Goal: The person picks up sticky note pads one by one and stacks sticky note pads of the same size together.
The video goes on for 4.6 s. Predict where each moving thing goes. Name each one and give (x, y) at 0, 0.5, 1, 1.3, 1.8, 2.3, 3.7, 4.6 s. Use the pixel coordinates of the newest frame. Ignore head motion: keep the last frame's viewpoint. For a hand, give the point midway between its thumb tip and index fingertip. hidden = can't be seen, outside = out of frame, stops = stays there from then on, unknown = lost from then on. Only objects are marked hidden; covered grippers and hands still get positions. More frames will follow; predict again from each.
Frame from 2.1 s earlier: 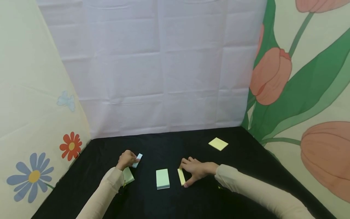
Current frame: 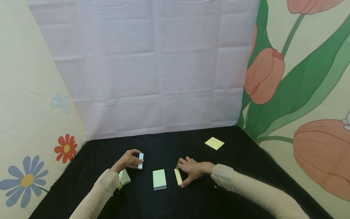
narrow blue sticky note pad: (141, 161) (143, 160) (146, 160) (147, 160) (151, 159) (152, 159) (165, 159) (172, 164)
left hand: (149, 158) (152, 156) (153, 154) (154, 155) (158, 154) (159, 154) (171, 154) (179, 159)

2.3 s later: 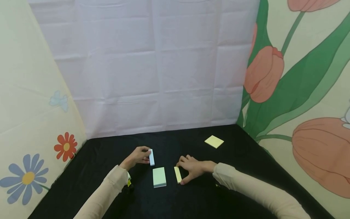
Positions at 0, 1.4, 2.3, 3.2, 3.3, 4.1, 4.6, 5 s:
narrow blue sticky note pad: (151, 157) (164, 157) (171, 162) (177, 167) (177, 167) (178, 171) (178, 172) (179, 173)
left hand: (158, 152) (170, 152) (178, 157) (183, 163) (183, 163) (184, 166) stops

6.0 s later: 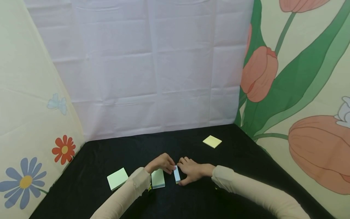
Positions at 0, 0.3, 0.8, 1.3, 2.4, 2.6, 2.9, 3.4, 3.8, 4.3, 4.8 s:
left hand: (183, 169) (183, 168) (183, 166) (182, 160) (173, 155) (171, 154) (168, 154) (163, 154) (161, 155) (157, 156) (153, 158)
right hand: (184, 176) (184, 175) (186, 173) (185, 171) (184, 164) (185, 163) (186, 161) (189, 156) (191, 155) (193, 153) (197, 152)

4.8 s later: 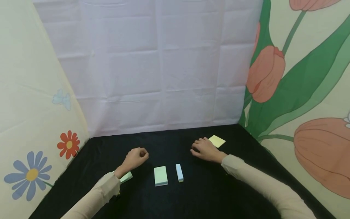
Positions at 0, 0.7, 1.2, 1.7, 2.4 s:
left hand: (155, 156) (150, 158) (145, 162) (141, 164) (137, 167)
right hand: (199, 151) (203, 150) (207, 149) (210, 148) (214, 147)

